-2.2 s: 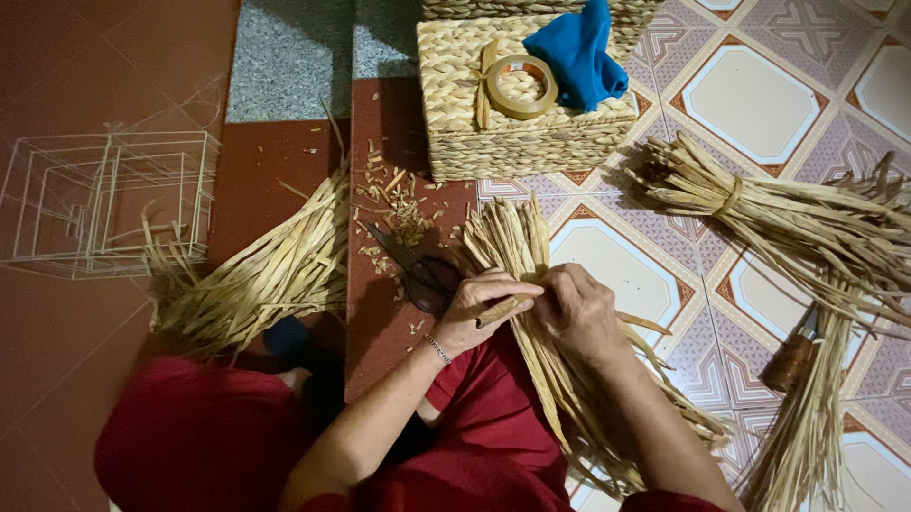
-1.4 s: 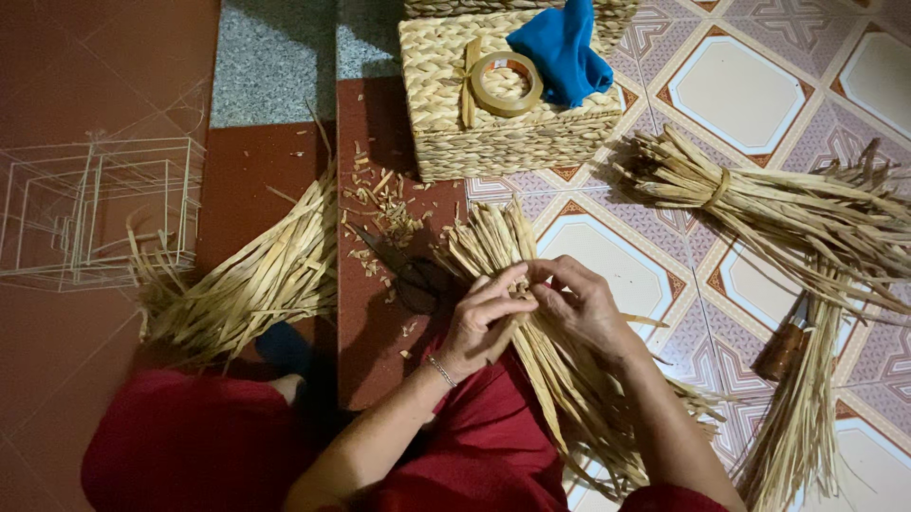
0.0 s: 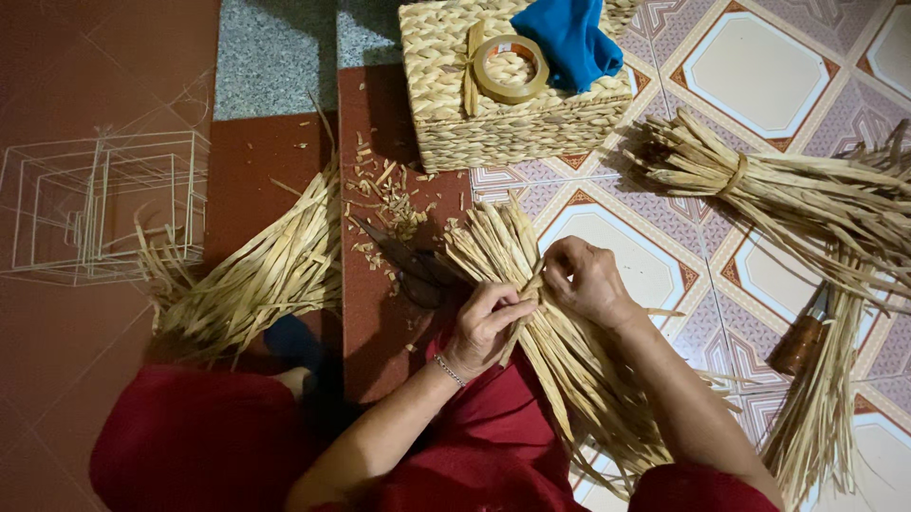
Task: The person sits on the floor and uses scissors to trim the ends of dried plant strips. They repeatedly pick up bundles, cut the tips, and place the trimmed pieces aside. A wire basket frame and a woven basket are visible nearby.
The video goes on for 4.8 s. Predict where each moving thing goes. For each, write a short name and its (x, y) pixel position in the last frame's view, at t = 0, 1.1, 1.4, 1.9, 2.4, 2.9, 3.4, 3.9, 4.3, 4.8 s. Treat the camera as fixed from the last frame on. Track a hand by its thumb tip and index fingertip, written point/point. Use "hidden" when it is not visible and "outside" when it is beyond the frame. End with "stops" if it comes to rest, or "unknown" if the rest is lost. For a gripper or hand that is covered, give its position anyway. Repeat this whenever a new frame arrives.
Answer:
tied bundle of dried plant strips: (562, 346) (558, 338) (507, 320) (83, 266) (158, 235) (250, 296) (254, 299) (313, 313) (316, 335) (295, 348)
black-handled scissors: (404, 265) (404, 265) (404, 265) (393, 266) (383, 267) (394, 265) (407, 263) (387, 248) (345, 255) (283, 248)
left hand: (529, 318)/(535, 305) (518, 307)/(494, 277) (484, 277)/(494, 246) outside (118, 215)/(141, 208) (272, 241)/(295, 242) (269, 244)/(263, 264) (275, 253)/(292, 263) (270, 268)/(288, 284) (256, 289)/(276, 292)
right hand: (550, 271)/(556, 259) (542, 359)/(580, 281) (498, 344)/(541, 259) (464, 235)/(460, 217) (404, 288)/(403, 259) (397, 258)/(392, 246) (382, 259)/(379, 214) (412, 243)/(389, 250) (358, 277)/(345, 245) (308, 284)/(292, 241)

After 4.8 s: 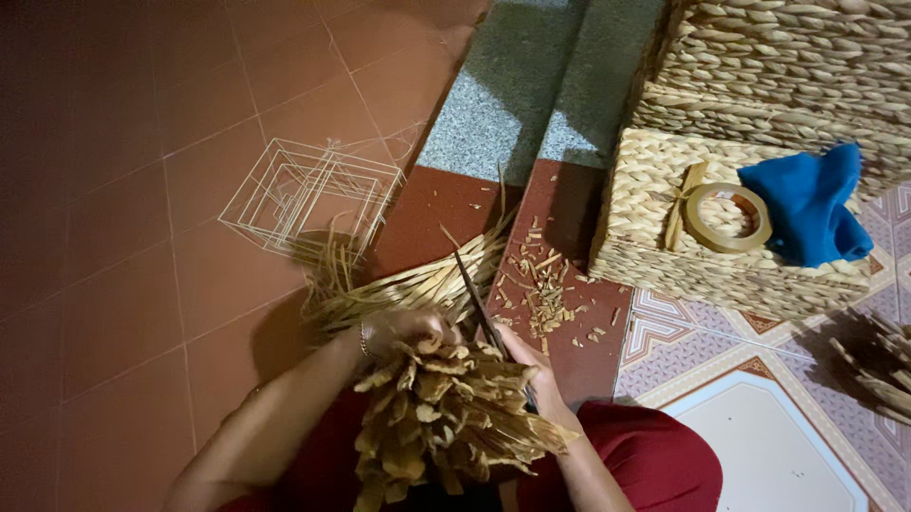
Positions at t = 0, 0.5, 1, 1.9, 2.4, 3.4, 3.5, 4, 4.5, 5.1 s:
tied bundle of dried plant strips: (444, 410) (478, 383) (462, 323) (480, 344) (482, 343) (483, 343) (486, 343) (504, 352) (510, 349) (626, 370)
black-handled scissors: (494, 334) (506, 305) (673, 350) (601, 382) (602, 386) (636, 387) (672, 385) (738, 424) (732, 424) (750, 446)
left hand: (435, 344)/(445, 350) (451, 313)/(471, 296) (501, 294)/(491, 299) (570, 339)/(567, 342) (572, 334)/(572, 330) (575, 335)/(572, 336) (572, 345)/(573, 327) (538, 395)/(550, 339) (545, 375)/(548, 315) (634, 412)/(634, 315)
right hand: (506, 377)/(493, 323) (530, 361)/(499, 355) (675, 381)/(651, 336) (580, 392)/(616, 360) (585, 384)/(602, 373) (619, 381)/(625, 362) (662, 384)/(663, 371) (723, 436)/(750, 430) (727, 444)/(746, 440) (583, 478)/(645, 390)

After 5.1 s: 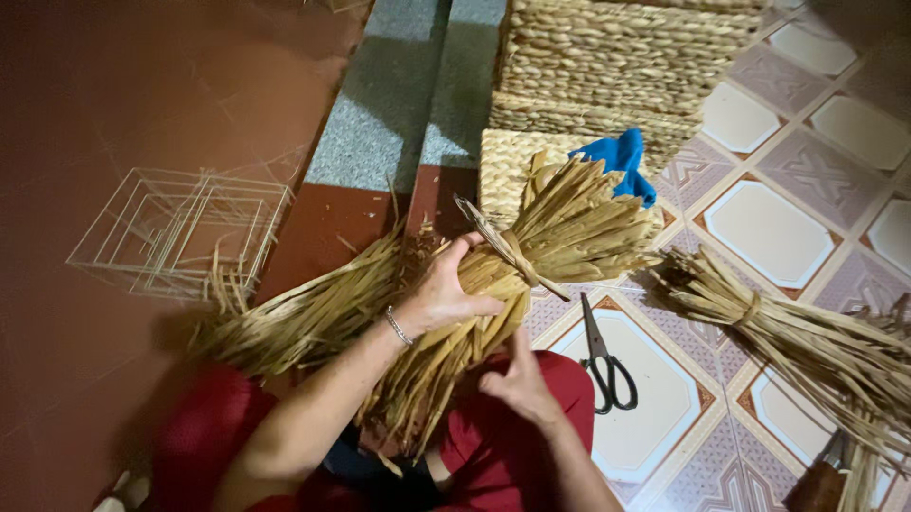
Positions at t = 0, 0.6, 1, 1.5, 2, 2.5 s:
tied bundle of dried plant strips: (491, 284) (642, 255) outside (834, 387) (805, 379) (813, 386)
left hand: (497, 307)/(488, 239) (552, 326)/(541, 230) (492, 311)/(493, 272) (512, 316)/(513, 290) (485, 314)/(487, 303) (462, 323)/(461, 315)
right hand: (473, 377)/(511, 305) (576, 354)/(616, 306) outside (813, 392)/(840, 340) (731, 385)/(754, 368) (725, 350)/(744, 339)

